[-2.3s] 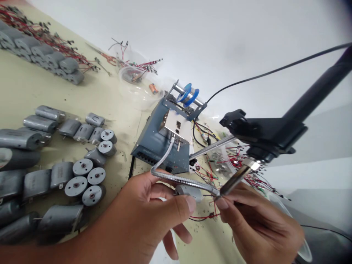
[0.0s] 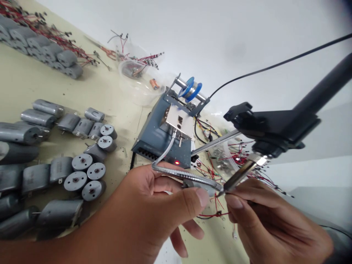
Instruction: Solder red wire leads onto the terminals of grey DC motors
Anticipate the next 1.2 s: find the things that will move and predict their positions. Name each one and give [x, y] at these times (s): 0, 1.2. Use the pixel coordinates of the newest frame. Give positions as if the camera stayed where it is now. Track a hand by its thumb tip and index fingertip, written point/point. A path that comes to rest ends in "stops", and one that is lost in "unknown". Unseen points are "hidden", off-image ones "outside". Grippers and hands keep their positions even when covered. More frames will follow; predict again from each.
left hand: [216, 194]/[207, 192] [223, 208]/[208, 194]

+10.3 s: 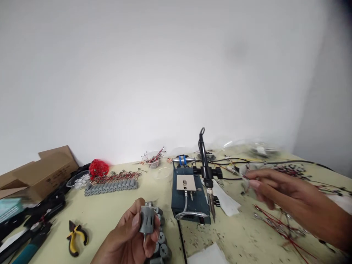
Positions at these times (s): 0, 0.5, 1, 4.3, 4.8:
grey DC motor: [147, 219] [168, 249] outside hidden hidden

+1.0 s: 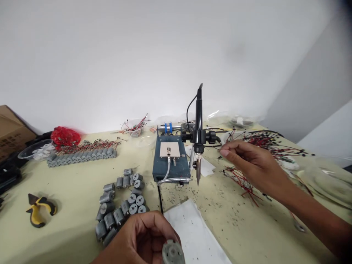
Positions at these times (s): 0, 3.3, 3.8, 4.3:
grey DC motor: [173, 254] hidden hidden [187, 232]
right hand: [221, 151]/[220, 156] [238, 186]/[248, 188] [236, 190]/[245, 194] [249, 191]/[244, 190]

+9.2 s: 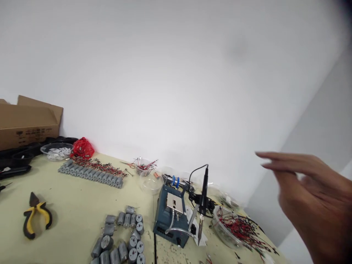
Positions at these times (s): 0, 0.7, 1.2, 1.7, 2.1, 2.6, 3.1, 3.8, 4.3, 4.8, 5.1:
grey DC motor: hidden hidden outside outside [185, 260] [189, 253] [187, 261] outside stops
red wire lead: hidden hidden [210, 243] [211, 242] [214, 237] [219, 240] [220, 242] [219, 240] [216, 240] stops
right hand: [272, 161]/[261, 170] outside [216, 249]/[212, 254] [218, 242]/[213, 244] [221, 240]/[217, 241] [221, 242]/[219, 244] [220, 243]/[217, 244] [221, 242]/[217, 242] [218, 242]/[214, 242] stops

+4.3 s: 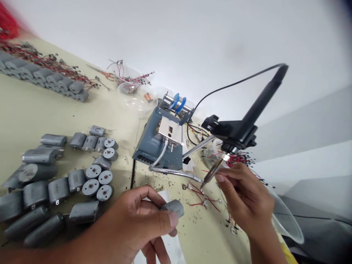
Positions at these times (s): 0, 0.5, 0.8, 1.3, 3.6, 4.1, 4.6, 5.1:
grey DC motor: [173, 210] [173, 211] [173, 210] [173, 213] hidden hidden [182, 202] [183, 192]
red wire lead: [215, 173] [215, 175] [214, 174] [214, 176] [308, 163] [269, 180] [218, 202] [203, 195]
left hand: [183, 213]/[163, 216] [184, 213]/[163, 216] [185, 216]/[162, 215] [191, 211]/[162, 216] unknown
right hand: [217, 175]/[212, 175] [217, 176]/[212, 174] [216, 176]/[211, 176] [215, 176]/[210, 176] [298, 167]/[301, 171] unknown

